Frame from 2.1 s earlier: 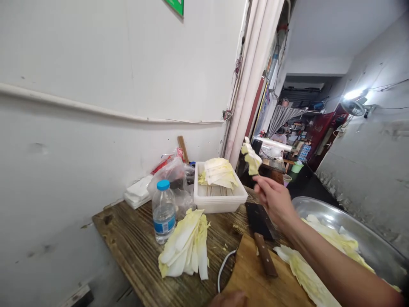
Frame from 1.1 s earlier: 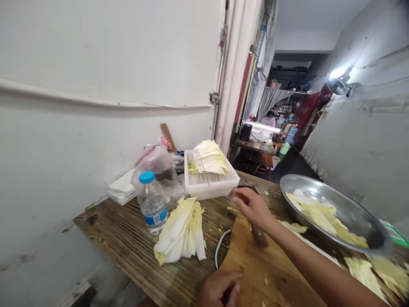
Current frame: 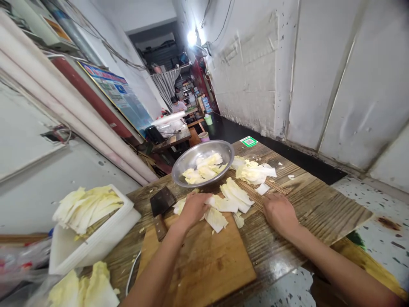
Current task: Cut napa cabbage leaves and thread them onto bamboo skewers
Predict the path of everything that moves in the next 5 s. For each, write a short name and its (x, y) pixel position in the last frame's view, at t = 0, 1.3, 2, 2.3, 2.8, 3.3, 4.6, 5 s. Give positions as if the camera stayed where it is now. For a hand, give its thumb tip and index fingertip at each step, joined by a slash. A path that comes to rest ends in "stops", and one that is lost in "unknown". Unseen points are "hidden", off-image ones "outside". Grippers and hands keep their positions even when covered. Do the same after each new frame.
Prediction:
wooden-handled cleaver: (161, 209) (161, 209) (161, 209) (155, 205) (151, 234) (173, 266) (283, 166) (264, 161)
long napa cabbage leaf: (219, 204) (152, 281) (160, 261) (151, 277) (144, 280) (145, 282) (150, 286) (150, 286)
left hand: (209, 202)/(214, 195) (151, 246)/(160, 238) (165, 260)/(165, 252) (149, 299)/(147, 284) (145, 302)/(152, 295) (146, 302)/(153, 294) (174, 232)/(178, 233) (169, 235)/(172, 235)
right hand: (261, 203)/(266, 206) (221, 256)/(209, 249) (169, 225)/(173, 217) (147, 225)/(152, 217) (155, 254)/(174, 254) (181, 280)/(203, 281) (291, 180)/(294, 176) (275, 172)/(276, 168)

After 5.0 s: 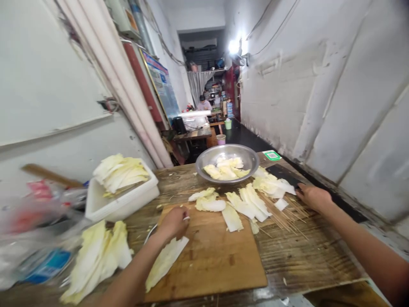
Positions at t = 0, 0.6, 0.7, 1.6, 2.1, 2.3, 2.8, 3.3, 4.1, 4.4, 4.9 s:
long napa cabbage leaf: (166, 262) (166, 262) (166, 262) (166, 262) (175, 269) (169, 294) (158, 306) (158, 306) (159, 305) (162, 304) outside
bamboo skewer: hidden (237, 210) (237, 209) (222, 233) (210, 253) (210, 270) (209, 274) (212, 270) (212, 271) (210, 274) (214, 284)
small white cabbage stem offcut: (186, 217) (186, 190) stops
curled napa cabbage leaf piece: (201, 195) (203, 194) (204, 195) (190, 201) stops
left hand: (184, 219)/(187, 221) (198, 203)/(199, 197) (199, 200)/(198, 197) (176, 237)/(171, 220) (183, 251)/(180, 251) (176, 263)/(174, 253) (170, 267)/(173, 267) (172, 268)/(180, 270) (173, 272)/(180, 271) (178, 272)/(183, 273) (191, 282)/(196, 287)
right hand: (296, 191)/(297, 188) (246, 217)/(247, 219) (246, 216)/(248, 218) (253, 225)/(249, 223) (238, 280)/(224, 259) (244, 288)/(223, 271) (250, 291)/(222, 273) (247, 287)/(223, 271) (249, 288)/(226, 273) (241, 291)/(222, 275) (237, 290)/(214, 280)

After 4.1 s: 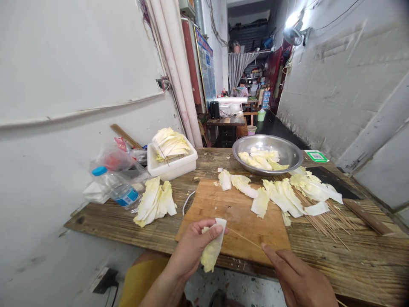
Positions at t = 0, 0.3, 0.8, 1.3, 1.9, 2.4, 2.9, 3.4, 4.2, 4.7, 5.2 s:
long napa cabbage leaf: (213, 246) (214, 246) (222, 257) (223, 265) (222, 268) (216, 257) (249, 262) (301, 269) (318, 267) (284, 269) (272, 255)
bamboo skewer: (248, 240) (247, 242) (253, 250) (252, 251) (250, 249) (248, 249) (249, 253) (302, 251) (324, 250) (274, 242) (263, 234)
broad napa cabbage leaf piece: (260, 202) (260, 202) (260, 202) (260, 202) (260, 202) (260, 202) (260, 202) (260, 202) (243, 208) (227, 214) (223, 222)
left hand: (225, 227)/(225, 230) (226, 229)/(226, 232) (238, 240)/(238, 246) (239, 246)/(235, 255) (241, 250)/(237, 258) (231, 239)/(228, 249) unknown
right hand: (284, 266)/(262, 247) (277, 265)/(259, 247) (275, 263)/(254, 247) (272, 262)/(252, 248) (262, 257)/(247, 248) (277, 265)/(263, 259) (276, 268)/(269, 278) (330, 289)/(316, 270) (352, 293)/(337, 269) (313, 281)/(299, 257) (297, 267)/(282, 245)

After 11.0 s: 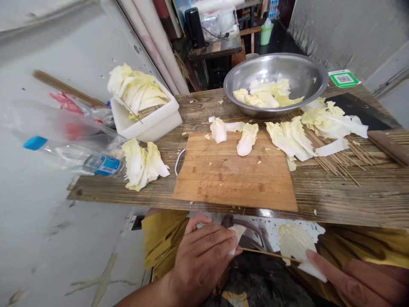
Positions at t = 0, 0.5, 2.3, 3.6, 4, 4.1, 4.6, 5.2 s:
long napa cabbage leaf: hidden (293, 251) hidden hidden hidden hidden (280, 267) (261, 231)
bamboo skewer: hidden (271, 232) hidden hidden hidden hidden (263, 264) (263, 210)
broad napa cabbage leaf piece: (236, 236) (232, 247) (242, 249) (242, 249) (243, 254) (243, 254) (249, 262) (241, 222)
left hand: (240, 244)/(243, 245) (233, 226)/(239, 233) (232, 247)/(241, 248) (236, 251)/(246, 253) (234, 254)/(244, 257) (235, 254)/(245, 258) (246, 260)/(253, 264) (219, 199)/(221, 180)

